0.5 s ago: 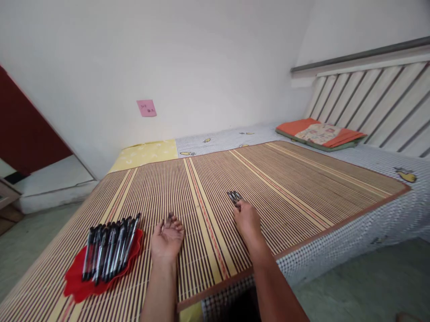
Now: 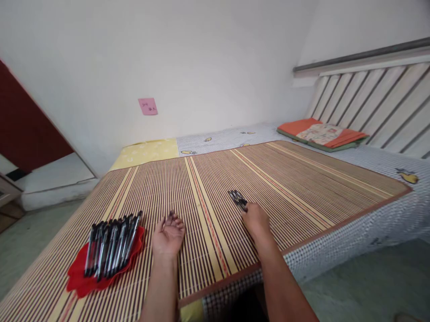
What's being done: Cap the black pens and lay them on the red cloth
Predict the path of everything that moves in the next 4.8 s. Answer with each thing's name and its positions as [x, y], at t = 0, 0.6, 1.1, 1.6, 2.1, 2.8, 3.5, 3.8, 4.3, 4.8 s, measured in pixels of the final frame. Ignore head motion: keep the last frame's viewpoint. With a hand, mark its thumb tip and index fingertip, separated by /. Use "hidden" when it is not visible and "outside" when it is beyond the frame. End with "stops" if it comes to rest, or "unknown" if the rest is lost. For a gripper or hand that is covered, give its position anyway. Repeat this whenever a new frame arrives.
black pen with clear barrel: [245, 208] [207, 215] [193, 217] [193, 219] [193, 219] [199, 216] [202, 218] stops
thin black pen refill: hidden hidden hidden [242, 209] [231, 224] [218, 203] [229, 191] stops
left hand: [166, 218]/[171, 213] [200, 213]/[200, 217] [195, 212]/[193, 214] [195, 213]/[194, 215] [195, 212]/[194, 214] [203, 216]/[204, 214] [208, 220]/[208, 218] [207, 221]/[207, 218] [206, 218]/[207, 216] [208, 219]/[210, 217]
right hand: [245, 211]/[245, 211] [213, 218]/[213, 219] [244, 206]/[241, 202] [244, 210]/[242, 209] [229, 224]/[233, 222] [218, 203]/[218, 200] [228, 193]/[227, 192] stops

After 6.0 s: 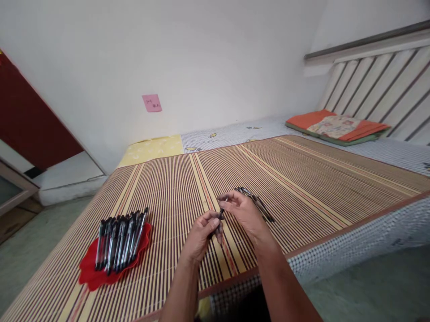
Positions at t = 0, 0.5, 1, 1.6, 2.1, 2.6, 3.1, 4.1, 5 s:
black pen with clear barrel: [216, 224] [217, 220] [218, 219] [218, 220] [220, 221] [221, 221] [222, 224] [121, 246] hidden
left hand: [220, 219]/[221, 219] [220, 218]/[221, 218] [221, 218]/[222, 218] [221, 218]/[221, 218] [223, 219]/[221, 221] [226, 219]/[224, 221] [225, 221]/[226, 222] [128, 233]/[125, 235] [201, 217]/[197, 229]
right hand: [221, 200]/[220, 198] [223, 199]/[221, 197] [225, 198]/[220, 195] [224, 200]/[222, 198] [223, 200]/[223, 202] [222, 199]/[224, 202] [221, 200]/[221, 204] [218, 203]/[216, 205] [209, 210]/[207, 213]

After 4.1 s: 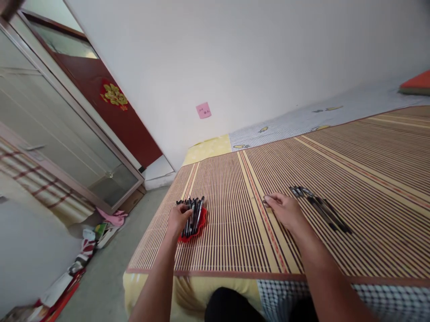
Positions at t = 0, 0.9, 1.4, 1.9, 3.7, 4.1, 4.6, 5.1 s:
black pen with clear barrel: [189, 217] hidden hidden hidden [189, 210] [230, 201] [238, 201] [238, 206]
black pen cap: hidden hidden hidden hidden hidden [291, 189] [285, 196] [273, 201]
left hand: [192, 210]/[191, 211] [245, 204]/[242, 214] unknown
right hand: [266, 197]/[264, 199] [256, 202]/[254, 205] [255, 201]/[252, 202] [258, 202]/[255, 204] [268, 197]/[267, 194] [280, 196]/[286, 191] [284, 196]/[284, 196] [273, 205]/[271, 202]

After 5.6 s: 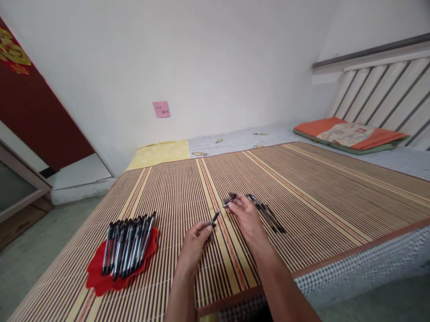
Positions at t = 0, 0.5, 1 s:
black pen with clear barrel: [210, 225] [209, 227] [162, 224]
black pen cap: [230, 199] [217, 212] [166, 210]
left hand: [215, 226]/[215, 226] [216, 227]/[213, 228] [165, 228]/[164, 227]
right hand: [228, 203]/[230, 196] [216, 216]/[216, 213] [214, 222]/[213, 218]

